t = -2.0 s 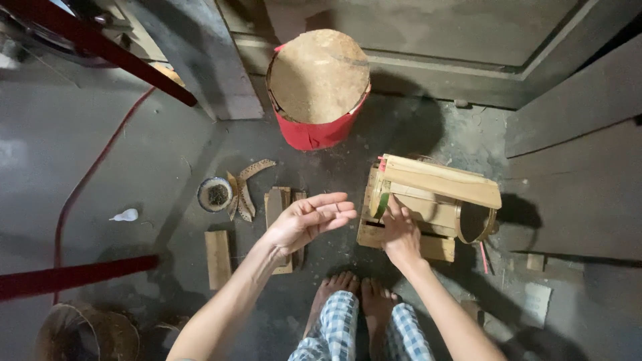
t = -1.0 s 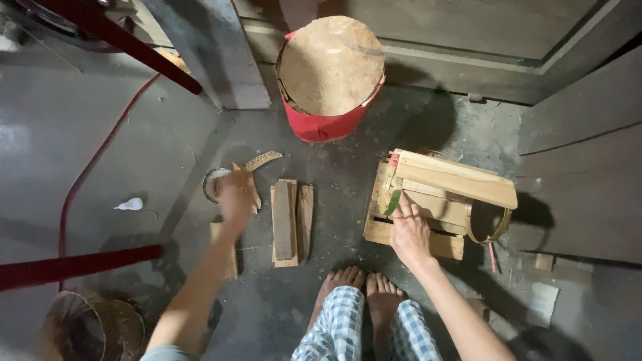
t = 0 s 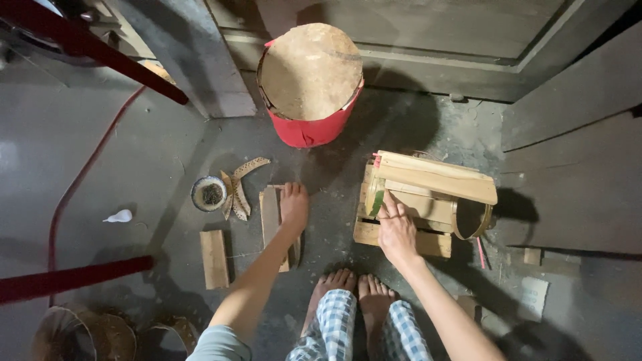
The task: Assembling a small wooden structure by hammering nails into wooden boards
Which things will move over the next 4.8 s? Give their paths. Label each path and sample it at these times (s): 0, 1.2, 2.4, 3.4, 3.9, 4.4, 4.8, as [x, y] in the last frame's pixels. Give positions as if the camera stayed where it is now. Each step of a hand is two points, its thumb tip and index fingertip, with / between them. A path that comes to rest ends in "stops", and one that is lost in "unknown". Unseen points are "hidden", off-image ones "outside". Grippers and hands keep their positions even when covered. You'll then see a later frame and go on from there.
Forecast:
small metal nail: hidden [354, 194] [364, 189] [367, 195] [374, 191] stops
left hand: [303, 197]/[301, 190] [348, 195]/[354, 193] [363, 191]/[364, 189] [366, 201]/[368, 200] [372, 192]/[371, 190] [375, 192]/[373, 191] [380, 196]/[378, 194]

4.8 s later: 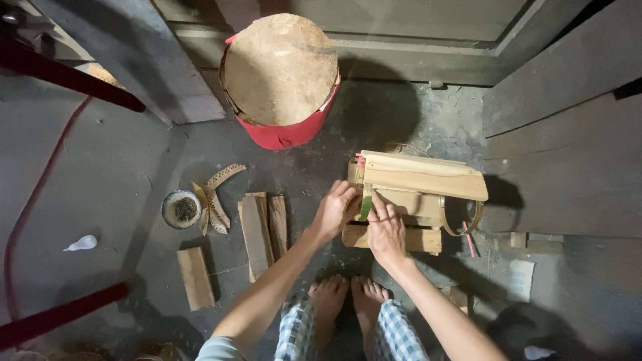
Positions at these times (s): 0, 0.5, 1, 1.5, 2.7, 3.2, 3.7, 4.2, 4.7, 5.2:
curved wooden slat frame with bamboo hoops: [423, 190] [423, 189] [424, 188] [422, 188] [406, 190] [403, 191] [399, 187] [404, 193] [424, 197] [408, 184]
claw hammer with wooden handle: [456, 299] [456, 299] [456, 299] [456, 299] [456, 299] [456, 299] [456, 299] [472, 325] [478, 338] [405, 242]
left hand: [364, 199]/[361, 197] [352, 193]/[352, 189] [356, 192]/[357, 190] [361, 196]/[359, 193] [369, 205]/[366, 202] [366, 203]/[364, 200] [372, 203]/[369, 198] [370, 209]/[373, 199] [380, 208]/[382, 200] [365, 199]/[366, 186]
right hand: [372, 224]/[365, 207] [373, 223]/[362, 200] [373, 223]/[360, 200] [372, 223]/[364, 207] [372, 228]/[363, 205] [373, 229]/[366, 204] [397, 260]/[393, 240] [470, 347]/[488, 340] outside/[487, 352] [416, 281]/[421, 247]

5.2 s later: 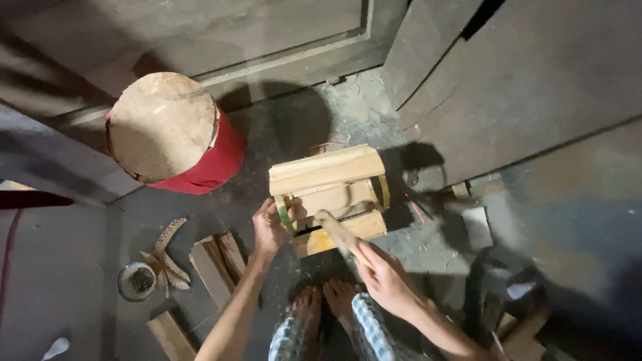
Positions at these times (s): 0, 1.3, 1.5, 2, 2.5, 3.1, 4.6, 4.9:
claw hammer with wooden handle: [343, 239] [311, 221] [313, 220] [313, 222] [312, 222] [325, 217] [320, 222] [319, 218]
left hand: [293, 211]/[290, 199] [292, 221]/[289, 206] [294, 219]/[291, 203] [302, 218]/[290, 214] stops
right hand: [360, 272]/[354, 239] [327, 243]/[315, 220] [328, 242]/[316, 224] [327, 240]/[313, 219] [327, 238]/[313, 219] [341, 238]/[329, 217] [337, 241]/[322, 222] [333, 241]/[315, 213]

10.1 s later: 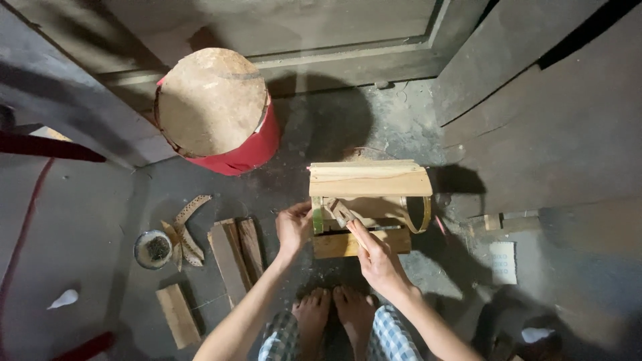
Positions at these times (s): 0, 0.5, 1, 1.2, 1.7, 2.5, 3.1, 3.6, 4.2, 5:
claw hammer with wooden handle: [347, 220] [348, 219] [349, 218] [349, 218] [347, 217] [341, 220] [342, 223] [351, 225] [357, 245] [415, 295]
left hand: [316, 208]/[312, 205] [307, 235]/[313, 210] [314, 225]/[316, 210] [314, 222]/[316, 208] [315, 222]/[316, 208] [315, 222]/[316, 209] [313, 223]/[316, 210] [314, 225]/[316, 210] [314, 228]/[317, 210] [313, 231]/[321, 213]
right hand: [362, 251]/[356, 216] [362, 250]/[357, 219] [363, 247]/[359, 214] [363, 247]/[359, 214] [366, 247]/[359, 215] [358, 247]/[351, 220] [353, 246]/[343, 219] [363, 252]/[356, 223] [374, 270]/[372, 258] [428, 328]/[426, 292]

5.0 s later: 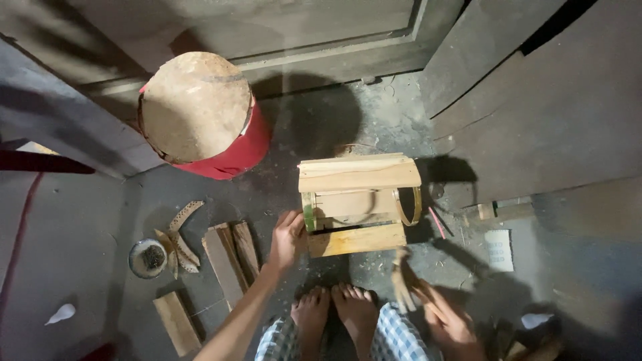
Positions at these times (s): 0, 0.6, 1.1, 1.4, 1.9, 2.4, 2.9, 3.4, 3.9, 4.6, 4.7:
claw hammer with wooden handle: [411, 286] [461, 290] [451, 290] [452, 296] stops
right hand: [427, 318]/[423, 282] [459, 317]/[453, 296] [397, 312]/[396, 293] [433, 218]/[432, 202] [395, 186]/[399, 189] [394, 184]/[400, 185] stops

